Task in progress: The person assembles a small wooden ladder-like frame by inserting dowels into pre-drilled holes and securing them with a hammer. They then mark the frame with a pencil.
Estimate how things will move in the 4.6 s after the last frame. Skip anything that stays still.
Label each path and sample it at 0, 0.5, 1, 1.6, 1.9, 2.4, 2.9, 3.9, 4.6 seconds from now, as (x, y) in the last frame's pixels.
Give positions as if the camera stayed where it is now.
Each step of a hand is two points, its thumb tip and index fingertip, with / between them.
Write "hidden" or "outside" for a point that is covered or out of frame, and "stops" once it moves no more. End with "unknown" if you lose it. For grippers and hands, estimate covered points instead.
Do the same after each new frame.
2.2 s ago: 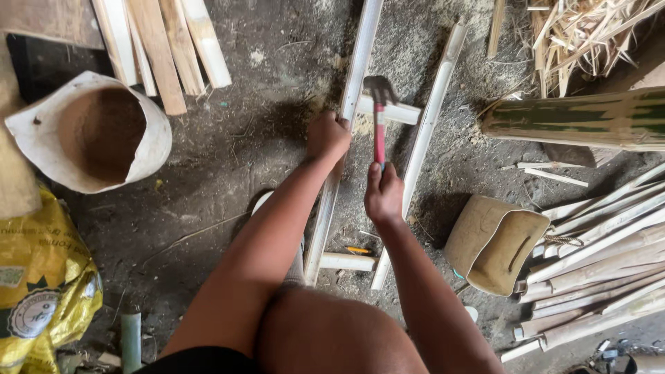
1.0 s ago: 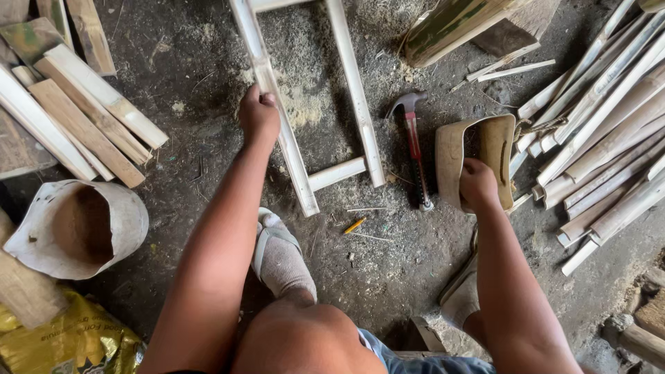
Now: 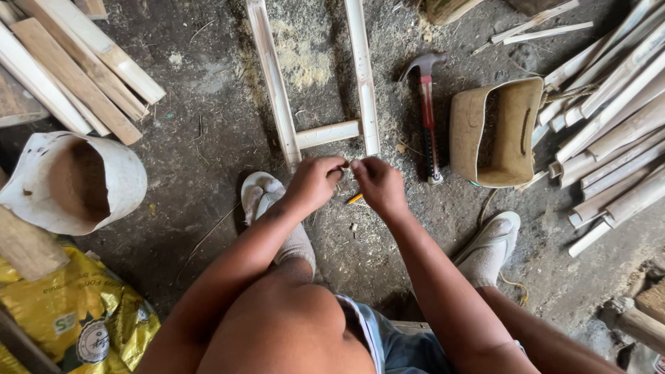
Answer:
red-handled claw hammer: (428, 114) (422, 113) (313, 190) (314, 185) (318, 214) (319, 186) (307, 212) (419, 180) (419, 180)
bamboo ladder frame: (317, 62) (311, 79) (311, 93) (305, 88) (313, 86) (314, 86) (304, 74) (303, 66) (299, 77)
left hand: (341, 172)/(346, 169) (273, 150)/(273, 145) (283, 148)/(280, 150) (276, 151)/(278, 152) (283, 116)/(271, 124) (286, 122)/(271, 124) (280, 121)/(272, 125) (305, 159)/(316, 141) (382, 179)/(385, 170)
right hand: (356, 167)/(360, 172) (421, 138)/(435, 134) (327, 206)/(324, 214) (321, 194)/(324, 206) (321, 231)/(318, 220) (328, 198)/(336, 207) (311, 221)/(314, 209) (474, 157)/(474, 153) (488, 163)/(488, 175)

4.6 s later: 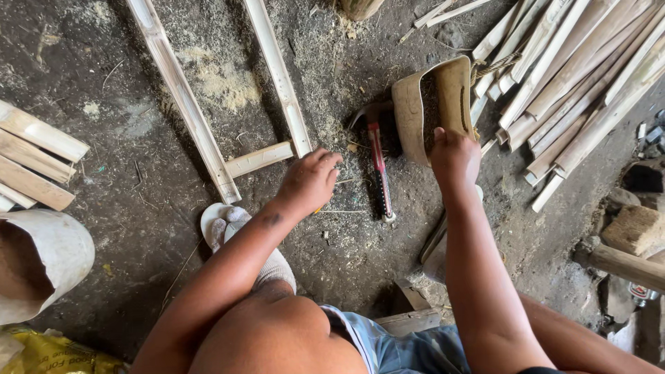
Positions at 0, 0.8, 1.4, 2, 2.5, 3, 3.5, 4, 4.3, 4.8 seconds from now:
red-handled claw hammer: (378, 159) (376, 152) (346, 184) (336, 183) (342, 178) (342, 189) (341, 178) (331, 183) (367, 161) (361, 161)
bamboo ladder frame: (226, 83) (233, 92) (241, 100) (239, 101) (237, 98) (237, 101) (230, 91) (232, 88) (223, 89) (234, 83)
left hand: (338, 169)/(340, 160) (296, 154)/(298, 151) (301, 144)/(299, 143) (297, 147)/(297, 142) (307, 163)/(289, 109) (308, 160)/(289, 110) (306, 159)/(288, 108) (307, 166)/(287, 114) (292, 157)/(270, 116) (210, 148)/(209, 145)
right hand: (439, 130)/(442, 142) (371, 165)/(393, 160) (348, 196)/(343, 207) (335, 190)/(335, 201) (342, 193)/(334, 203) (329, 195)/(326, 204) (339, 191)/(332, 185) (335, 191)/(340, 191) (370, 175)/(378, 168) (330, 216)/(328, 208)

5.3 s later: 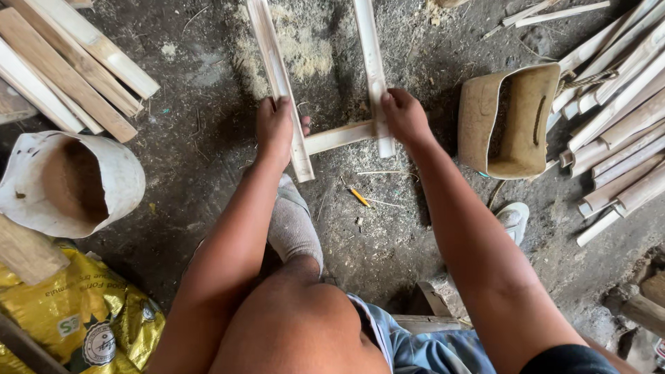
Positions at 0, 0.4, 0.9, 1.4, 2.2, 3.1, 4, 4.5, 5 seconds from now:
bamboo ladder frame: (325, 68) (329, 65) (308, 56) (302, 56) (296, 52) (341, 40) outside outside outside
short bamboo slat: (70, 77) (70, 77) (70, 77) (43, 45) (395, 52) (342, 53) outside outside outside
left hand: (286, 95)/(291, 104) (290, 109)/(302, 119) (175, 113)/(169, 107) (104, 93)/(49, 74) (263, 90)/(261, 89) (298, 74)/(289, 67) (276, 0)/outside outside (210, 5)/outside
right hand: (386, 97)/(384, 99) (390, 104)/(386, 114) (381, 150)/(386, 146) (370, 135)/(378, 125) (417, 74)/(415, 51) (397, 63)/(398, 54) outside outside outside

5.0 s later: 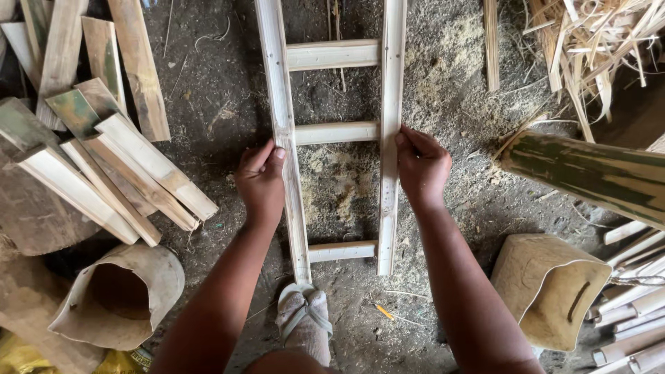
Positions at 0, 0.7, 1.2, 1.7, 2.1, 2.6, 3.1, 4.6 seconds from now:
bamboo ladder frame: (336, 114) (292, 81) (316, 94) (367, 93) (380, 93) (372, 87) (370, 87) (378, 54)
short bamboo slat: (336, 133) (293, 91) (317, 110) (367, 107) (378, 106) (370, 103) (368, 104) (373, 88)
left hand: (282, 150)/(279, 143) (242, 114)/(239, 108) (271, 135)/(273, 130) (313, 125)/(312, 118) (317, 123)/(315, 113) (311, 118)/(308, 107) (310, 124)/(309, 116) (311, 107)/(309, 101)
right hand: (403, 136)/(402, 129) (370, 89)/(368, 88) (400, 112)/(397, 109) (436, 115)/(432, 110) (441, 119)/(438, 115) (431, 109)/(429, 105) (434, 117)/(431, 114) (433, 101)/(433, 102)

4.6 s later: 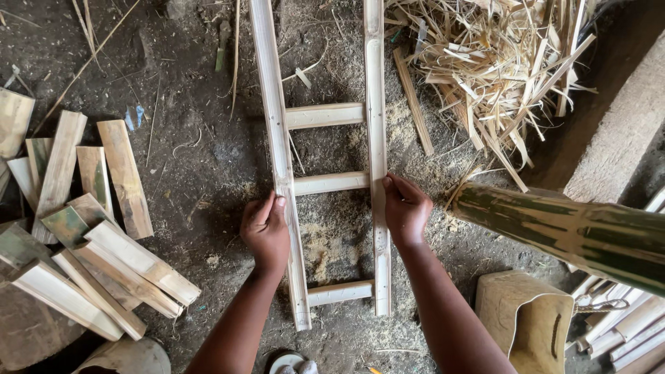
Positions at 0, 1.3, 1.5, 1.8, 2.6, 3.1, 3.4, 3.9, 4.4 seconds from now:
red-handled claw hammer: outside outside outside outside (452, 335) (448, 263) (426, 233) (427, 235) (410, 225)
bamboo ladder frame: (329, 156) (346, 235) (346, 235) (346, 235) (346, 235) (348, 214) (344, 208) stops
short bamboo slat: (331, 183) (344, 228) (344, 228) (344, 228) (344, 228) (337, 194) (335, 189) (337, 193) (340, 188)
left hand: (283, 200)/(280, 195) (407, 363)/(409, 352) (428, 371)/(429, 358) outside/(445, 368) (369, 220)/(372, 221) (383, 174)/(384, 174) (386, 171)/(383, 174) (390, 180)/(384, 171) (390, 188)/(379, 206)
right hand: (387, 176)/(388, 177) (510, 301)/(503, 293) (509, 314)/(509, 304) (524, 326)/(524, 320) (448, 353)/(465, 353) (448, 293)/(433, 288) (427, 263)/(421, 266) (429, 262)/(419, 265) (413, 248)/(407, 256)

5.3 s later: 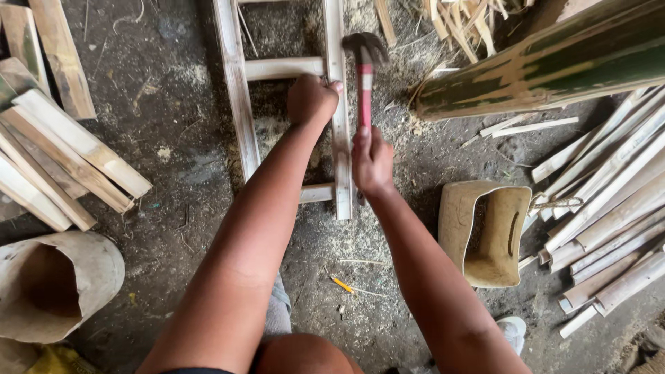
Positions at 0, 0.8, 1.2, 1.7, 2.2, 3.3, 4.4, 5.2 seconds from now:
red-handled claw hammer: (365, 107) (390, 183) (390, 183) (390, 183) (385, 172) (315, 124) (312, 146) (307, 123)
bamboo ladder frame: (288, 83) (281, 85) (276, 88) (276, 88) (276, 88) (253, 47) (263, 38) (266, 35)
short bamboo slat: (284, 69) (277, 79) (273, 78) (273, 78) (273, 78) (259, 66) (272, 64) (275, 62)
left hand: (339, 83)/(325, 92) (325, 108)/(311, 105) (399, 235)/(400, 230) (400, 216)/(403, 210) (304, 145)/(304, 141) (222, 75)/(216, 72) (238, 88)/(221, 75) (236, 88)/(226, 75)
right hand: (366, 126)/(354, 142) (461, 225)/(467, 222) (467, 226)/(468, 222) (410, 211)/(399, 213) (375, 205)/(395, 195) (312, 147)/(316, 160) (326, 163)/(335, 162) (324, 130)/(329, 123)

